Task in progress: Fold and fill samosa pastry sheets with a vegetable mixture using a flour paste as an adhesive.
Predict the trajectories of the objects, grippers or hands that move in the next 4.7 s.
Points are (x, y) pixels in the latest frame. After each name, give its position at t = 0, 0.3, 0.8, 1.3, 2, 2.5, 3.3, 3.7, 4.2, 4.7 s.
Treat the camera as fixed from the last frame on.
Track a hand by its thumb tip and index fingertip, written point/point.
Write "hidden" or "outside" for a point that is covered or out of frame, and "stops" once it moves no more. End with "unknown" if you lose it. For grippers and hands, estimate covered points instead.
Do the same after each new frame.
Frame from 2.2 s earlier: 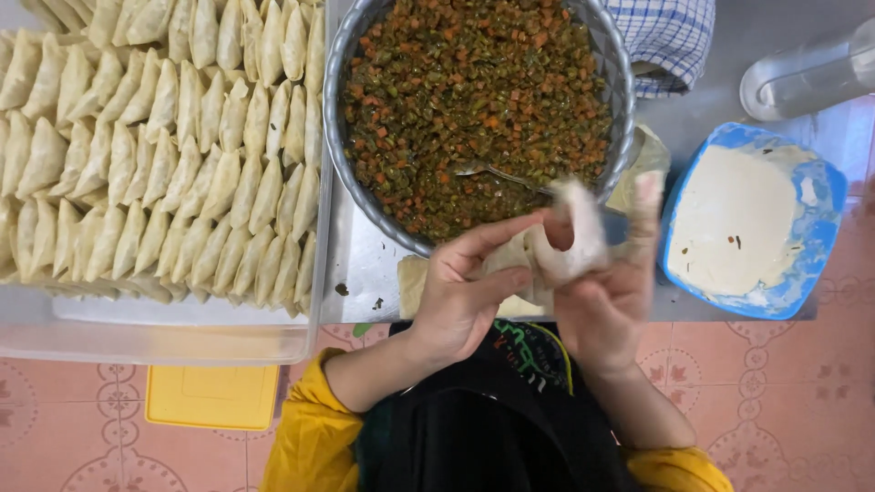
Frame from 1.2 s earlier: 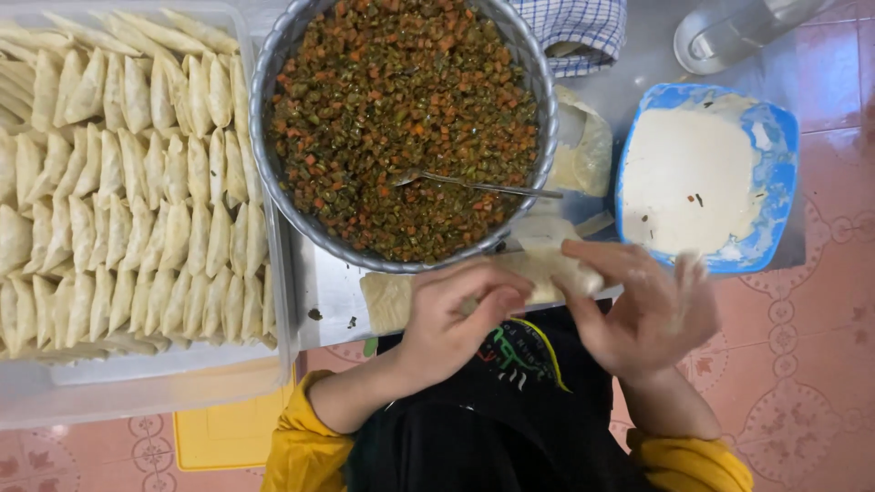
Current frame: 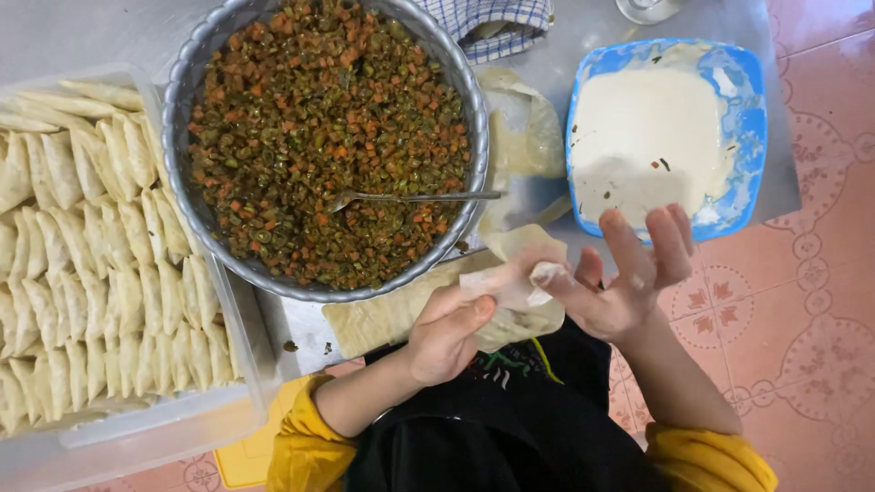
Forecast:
pastry sheet / samosa: (520, 290) (512, 274) (515, 300) (519, 285) (514, 273) (516, 284) (514, 283) (525, 284) (504, 278) (507, 288)
left hand: (482, 298)/(515, 266) (479, 290)/(521, 241) (489, 313)/(543, 294) (494, 279)/(509, 279) (512, 292)/(511, 218) (520, 304)/(529, 243) (508, 298)/(521, 242) (524, 311)/(546, 262) (517, 289)/(522, 227) (503, 280)/(497, 202)
right hand: (601, 250)/(557, 245) (547, 309)/(606, 236) (565, 314)/(539, 229) (535, 306)/(589, 250) (659, 199)/(629, 177) (597, 274)/(539, 258) (614, 248)/(560, 238) (564, 263)/(593, 215) (543, 282)/(586, 254) (590, 267)/(606, 232)

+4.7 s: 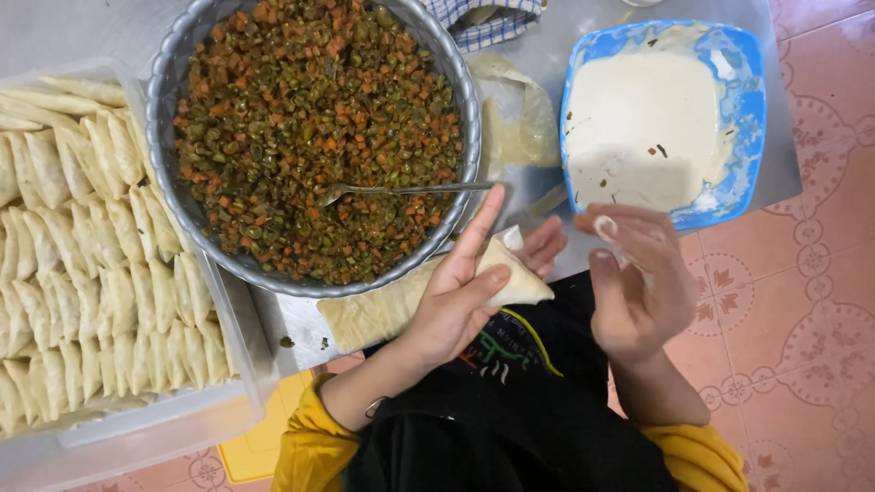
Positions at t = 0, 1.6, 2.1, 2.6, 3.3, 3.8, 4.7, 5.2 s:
pastry sheet / samosa: (510, 276) (8, 252) hidden hidden hidden hidden hidden hidden
pastry sheet / samosa: hidden (414, 276) (414, 276) (414, 276) (414, 276) (558, 260) (552, 240) (570, 267)
left hand: (505, 268)/(499, 187) outside unknown
right hand: (595, 253)/(612, 217) (514, 235)/(517, 208) (491, 254)/(487, 229) (499, 250)/(496, 223) (526, 250)/(554, 201) (624, 257)/(688, 218) (625, 222)/(650, 144) (622, 234)/(660, 164)

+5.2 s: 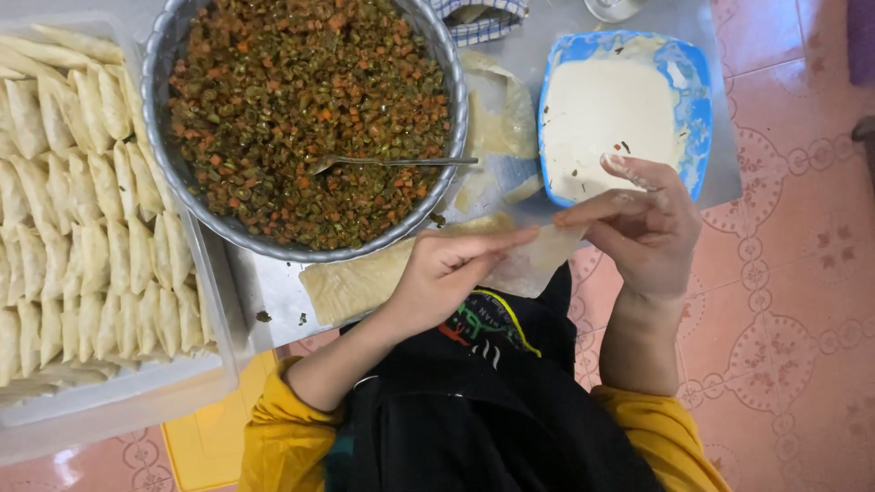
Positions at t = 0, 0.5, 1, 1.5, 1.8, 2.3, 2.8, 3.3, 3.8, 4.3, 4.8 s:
pastry sheet / samosa: (536, 256) (563, 243) (548, 268) (546, 267) (523, 236) (461, 251) (407, 280) (236, 217) (286, 192) (345, 178) (374, 206)
metal spoon: (392, 163) (392, 163) (392, 163) (392, 163) (392, 163) (392, 163) (392, 163) (383, 175) (406, 161) (432, 131) (399, 176)
left hand: (499, 252)/(527, 231) (519, 255)/(537, 229) (517, 249)/(535, 193) (539, 254)/(580, 218) (503, 220)/(539, 197) (423, 233)/(447, 185) (348, 318)/(369, 262) (183, 279)/(148, 226) (267, 244)/(240, 201) (310, 229)/(284, 172) (375, 254)/(357, 207)
right hand: (581, 224)/(613, 160) (599, 253)/(652, 138) (566, 269)/(546, 236) (579, 260)/(624, 205) (604, 271)/(651, 196) (500, 230)/(528, 178) (431, 183)/(413, 119) (410, 172)/(374, 146) (427, 169)/(416, 125) (464, 171)/(489, 159) (379, 239)/(356, 218)

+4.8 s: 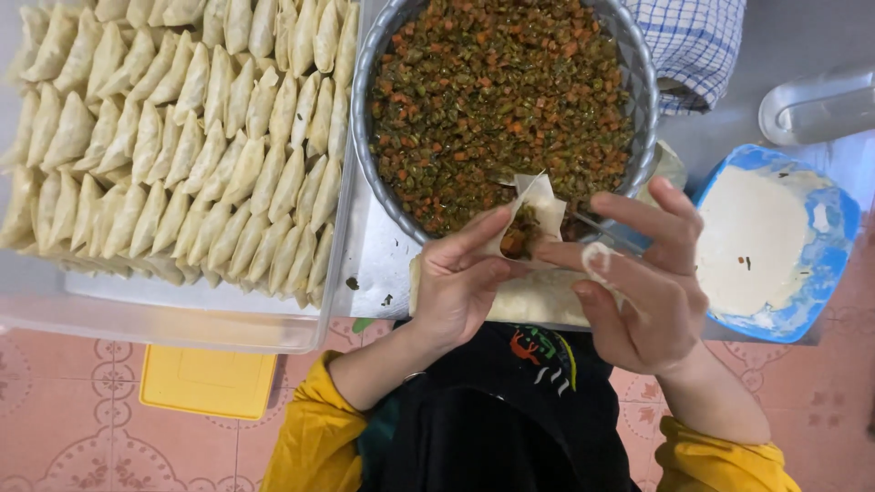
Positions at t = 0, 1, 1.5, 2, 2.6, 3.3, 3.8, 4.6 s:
pastry sheet / samosa: (528, 221) (540, 235) (524, 297) (595, 289) (672, 284) (621, 275) (626, 297) (629, 273)
left hand: (499, 263)/(500, 213) (517, 246)/(524, 194) (530, 243)/(540, 205) (568, 276)/(572, 188) (597, 281)/(634, 301) (622, 295)/(641, 246) (620, 302)/(638, 284) (629, 310)/(619, 227)
right hand: (576, 266)/(587, 245) (601, 328)/(665, 279) (544, 347)/(540, 318) (560, 288)/(634, 227) (669, 284)/(754, 289) (626, 315)/(707, 278) (647, 319)/(752, 294) (676, 306)/(761, 264)

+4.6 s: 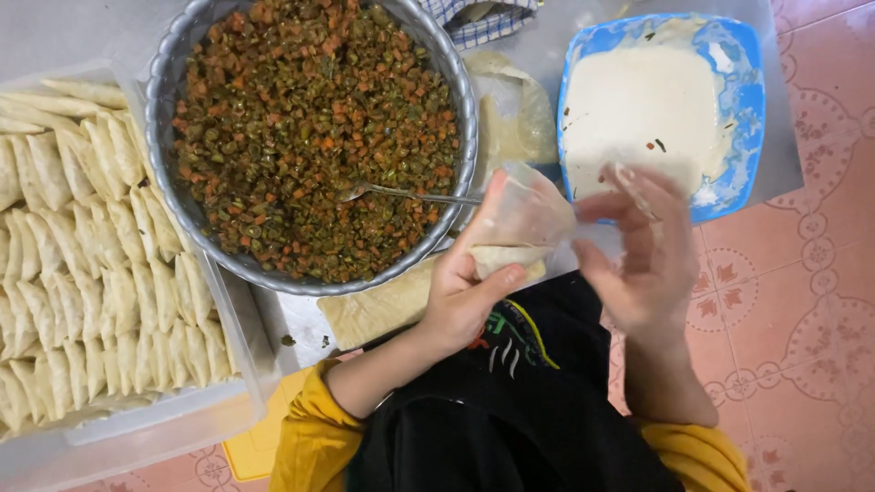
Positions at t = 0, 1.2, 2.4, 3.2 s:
pastry sheet / samosa: (517, 230) (519, 241) (501, 253) (500, 246)
left hand: (524, 271)/(495, 183) (507, 267)/(508, 187) (504, 249)/(457, 153) (491, 239)/(513, 214)
right hand: (574, 245)/(622, 175) (684, 175)/(646, 155) (534, 338)/(512, 322) (561, 258)/(542, 255)

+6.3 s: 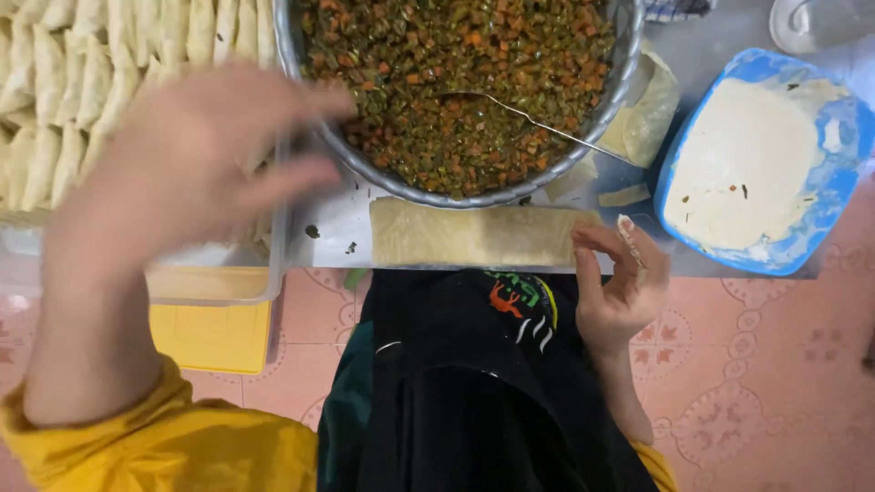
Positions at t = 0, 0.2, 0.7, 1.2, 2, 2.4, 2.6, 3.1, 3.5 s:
stack of pastry sheets: (485, 235) (485, 235) (485, 235) (508, 270) (507, 237) (510, 244) (507, 242) (496, 245) (495, 245)
left hand: (358, 239)/(378, 169) (416, 278)/(409, 199) (417, 275)/(412, 189) (411, 288)/(425, 277) (419, 243)/(395, 216) (422, 251)/(412, 219) (452, 263)/(446, 222) (455, 262)/(457, 225) (473, 275)/(459, 226)
right hand: (582, 248)/(624, 223) (587, 252)/(632, 228) (547, 265)/(620, 200) (574, 268)/(627, 205) (590, 251)/(642, 224) (574, 261)/(629, 222) (490, 294)/(533, 223) (474, 270)/(502, 220) (483, 265)/(509, 221)

